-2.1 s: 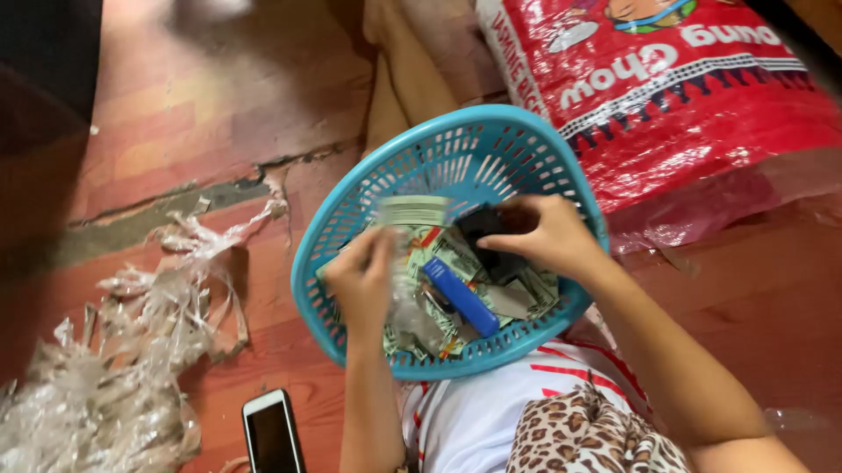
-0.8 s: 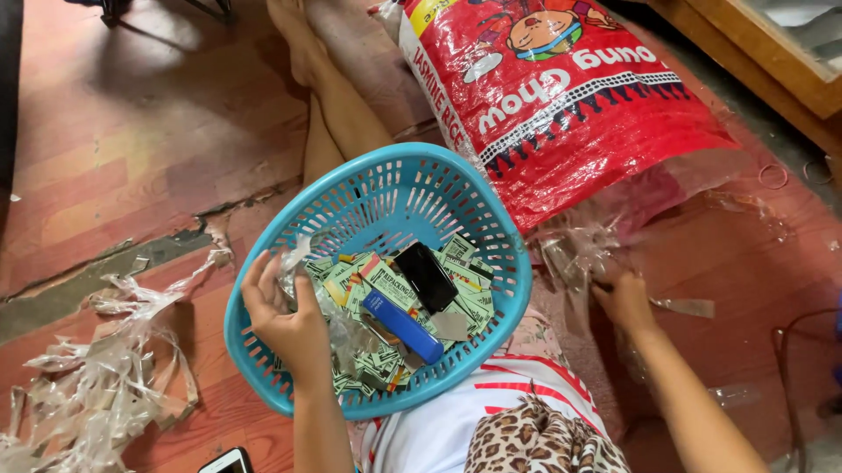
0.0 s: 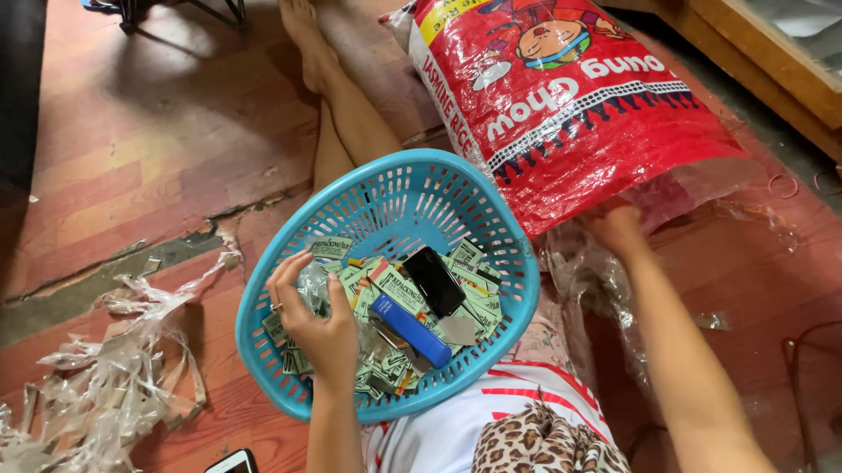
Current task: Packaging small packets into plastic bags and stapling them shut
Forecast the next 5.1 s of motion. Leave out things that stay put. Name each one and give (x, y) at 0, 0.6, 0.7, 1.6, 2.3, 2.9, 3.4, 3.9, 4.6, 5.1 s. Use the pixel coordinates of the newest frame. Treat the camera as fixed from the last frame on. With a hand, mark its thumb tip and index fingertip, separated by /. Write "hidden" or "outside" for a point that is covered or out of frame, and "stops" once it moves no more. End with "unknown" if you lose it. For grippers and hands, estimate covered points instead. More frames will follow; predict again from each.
green label card with clear packets attached: (335, 296) (331, 290) (331, 290) (331, 290) (331, 290) (331, 290) (331, 290) (331, 290) (331, 290) (339, 273)
bunch of small clear plastic packets: hidden (462, 244) (439, 247) (428, 283) (415, 276) (416, 289) (427, 290) (436, 299) (407, 301) (261, 313)
left hand: (326, 275)/(313, 260) (470, 336)/(426, 229) (466, 315)/(439, 254) (444, 271)/(454, 254) (446, 280)/(457, 261) (426, 263)/(440, 256) (432, 254)/(430, 259) (392, 252)/(408, 260) (402, 259)/(391, 243) (203, 293)/(209, 290)
right hand: (583, 213)/(584, 205) (469, 260)/(440, 257) (410, 265)/(411, 295) (451, 221)/(475, 198) (592, 85)/(584, 80) (431, 259)/(437, 245) (439, 265)/(446, 243) (446, 281)/(449, 259) (386, 252)/(392, 230) (346, 256)/(349, 220)

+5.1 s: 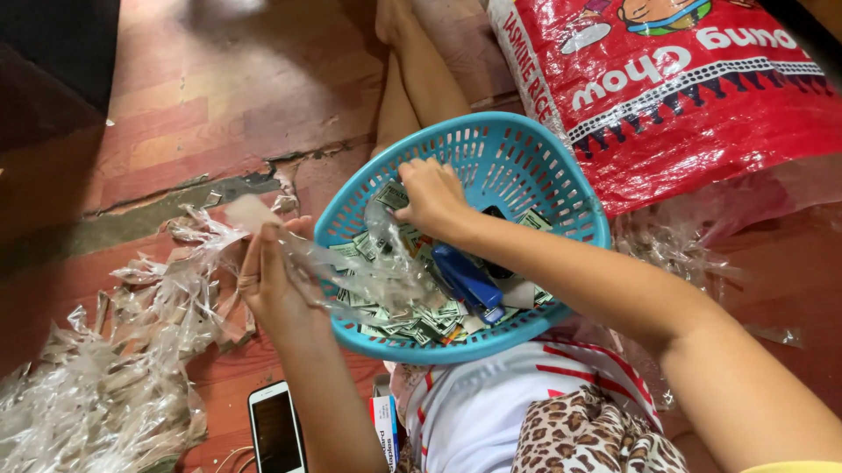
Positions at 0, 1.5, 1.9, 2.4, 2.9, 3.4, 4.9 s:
blue stapler: (467, 279) (467, 279) (467, 279) (506, 182) (523, 181) (522, 177) (433, 271)
green label card with clear packets attached: (389, 234) (409, 241) (369, 239) (368, 233) (463, 246) (470, 259) (333, 228)
bunch of small clear plastic packets: (322, 260) (404, 287) (386, 268) hidden hidden hidden hidden
left hand: (271, 232)/(277, 231) (372, 247)/(409, 221) (362, 211)/(369, 214) (374, 231)/(361, 241) (469, 240)/(461, 248) (497, 275)/(495, 269) (475, 237)/(448, 180)
right hand: (399, 218)/(407, 182) (406, 193)/(444, 154) (427, 216)/(460, 217) (489, 199)/(516, 172) (552, 119)/(492, 160) (532, 128)/(499, 179) (727, 227)/(715, 212)

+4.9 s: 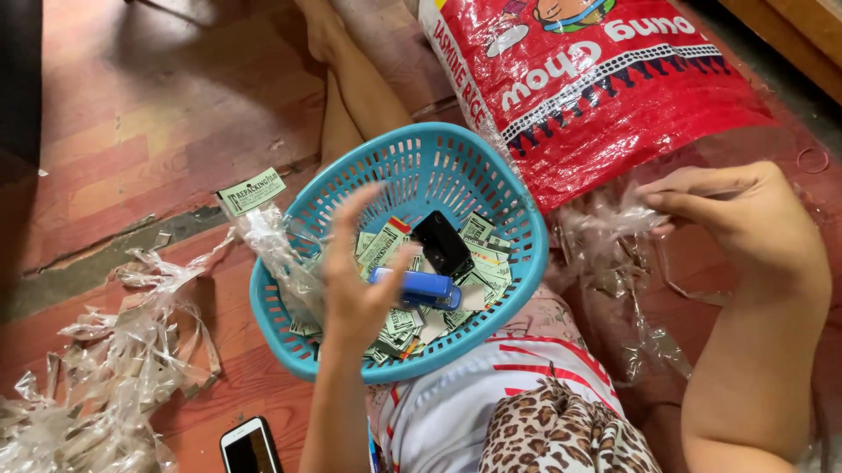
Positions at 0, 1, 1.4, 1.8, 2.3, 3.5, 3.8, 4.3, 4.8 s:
green label card with clear packets attached: (274, 239) (274, 239) (274, 239) (274, 239) (274, 239) (274, 239) (274, 239) (263, 247) (272, 318)
bunch of small clear plastic packets: (612, 236) (449, 254) (440, 255) (456, 261) (467, 268) (449, 272) (413, 276) (223, 300) (253, 233)
left hand: (414, 243)/(380, 190) (450, 215)/(474, 189) (434, 207)/(452, 200) (474, 219)/(471, 207) (460, 233)/(469, 225) (409, 226)/(444, 213) (370, 240)/(368, 228) (159, 299)/(171, 293) (230, 205)/(256, 205)
right hand: (653, 202)/(642, 189) (459, 171)/(461, 161) (548, 201)/(556, 166) (462, 206)/(472, 179) (463, 219)/(474, 203) (415, 229)/(423, 211) (343, 234)/(345, 209) (240, 202)/(236, 179) (295, 264)/(308, 234)

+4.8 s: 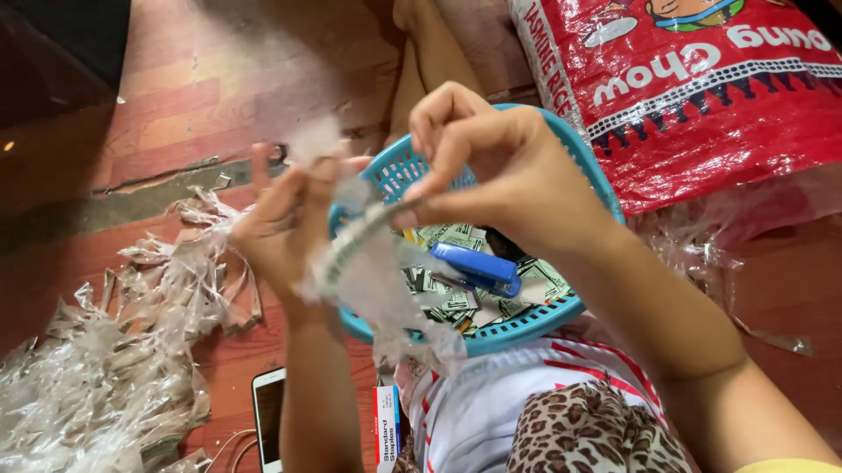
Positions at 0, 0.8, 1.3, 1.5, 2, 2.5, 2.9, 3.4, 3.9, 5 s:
blue stapler: (475, 268) (475, 268) (475, 268) (463, 255) (547, 146) (554, 162) (513, 151) (510, 251) stops
green label card with clear packets attached: (375, 276) (391, 234) (368, 236) (326, 250) (429, 261) (468, 252) (392, 242) hidden hidden hidden
bunch of small clear plastic packets: (345, 191) (388, 266) hidden hidden hidden hidden hidden hidden hidden hidden
left hand: (330, 159)/(350, 164) (343, 234)/(384, 200) (370, 217)/(365, 215) (316, 236)/(287, 224) (424, 248)/(418, 243) (478, 228)/(478, 248) (378, 238)/(386, 243) unknown
right hand: (399, 227)/(421, 199) (413, 179)/(448, 124) (436, 246)/(444, 210) (467, 277)/(482, 256) (513, 147)/(509, 131) (541, 149)/(498, 168) (471, 143)/(489, 140) (574, 240)/(566, 242) (605, 194)/(611, 185) (690, 54)/(657, 107)

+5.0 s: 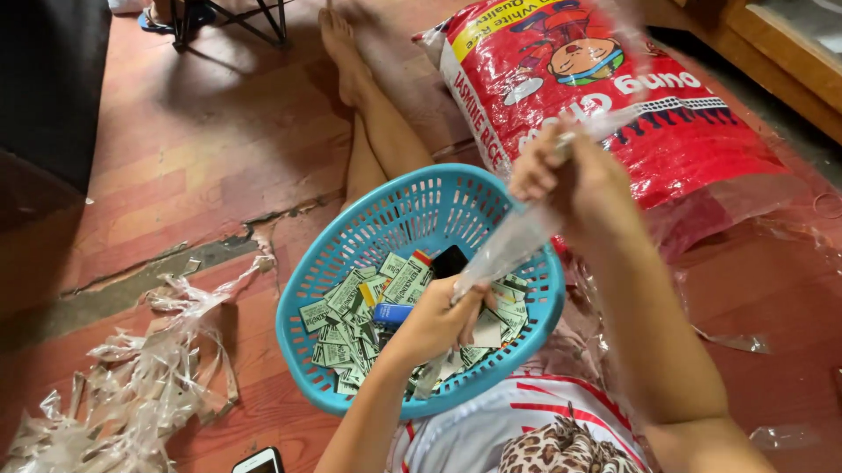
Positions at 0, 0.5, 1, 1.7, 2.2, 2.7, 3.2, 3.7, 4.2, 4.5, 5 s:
bunch of small clear plastic packets: (500, 256) (434, 264) (457, 268) (459, 265) (457, 265) (448, 283) (441, 287) (462, 294) (458, 313) (450, 287) (431, 273)
left hand: (483, 283)/(491, 311) (454, 269)/(449, 247) (474, 259)/(472, 248) (486, 272)/(487, 257) (452, 254)/(474, 256) (384, 247)/(426, 243) (416, 247)/(420, 235) (438, 244)/(430, 233) (444, 242)/(440, 241) (396, 233)/(413, 229) (430, 223)/(418, 208)
right hand: (565, 117)/(551, 161) (655, 293)/(695, 310) (451, 217)/(453, 201) (459, 214)/(480, 209) (451, 218)/(478, 210) (473, 196)/(495, 192) (530, 295)/(541, 272) (445, 237)/(459, 228) (434, 281)/(442, 262) (438, 228)/(449, 214) (408, 214)/(420, 195)

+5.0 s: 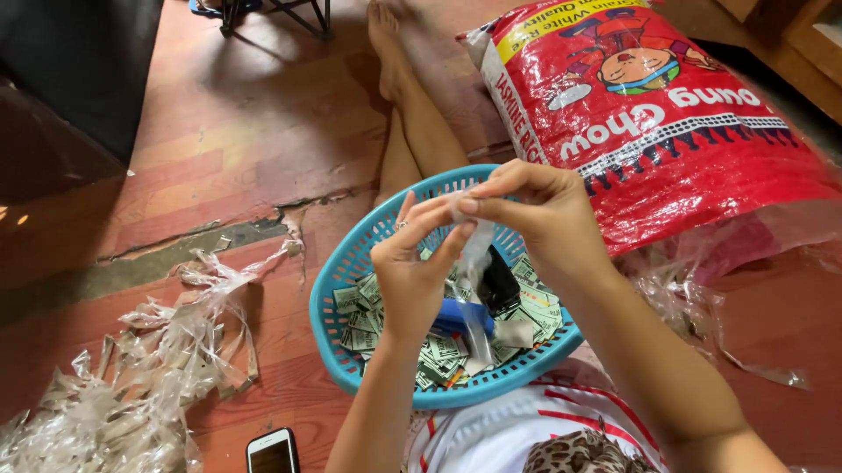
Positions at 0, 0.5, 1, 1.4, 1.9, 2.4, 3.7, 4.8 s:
blue stapler: (460, 317) (460, 317) (460, 317) (460, 317) (460, 317) (460, 317) (493, 204) (430, 291)
bunch of small clear plastic packets: (474, 273) (427, 269) (378, 279) (447, 274) (480, 302) (465, 289) (458, 268) (384, 318)
green printed label card: hidden hidden hidden (538, 256) (533, 284) (498, 261) (447, 244) (347, 232)
left hand: (477, 224)/(466, 207) (390, 227)/(398, 218) (338, 227)/(349, 217) (443, 248)/(447, 254) (494, 293)/(497, 292) (468, 274)/(468, 262) (443, 253)/(442, 261) (344, 278)/(343, 267)
right hand: (456, 212)/(470, 195) (525, 255)/(532, 240) (526, 252)/(529, 247) (515, 252)/(531, 191) (507, 288)/(500, 267) (459, 259)/(474, 203) (514, 154)/(486, 175) (378, 273)/(403, 268)

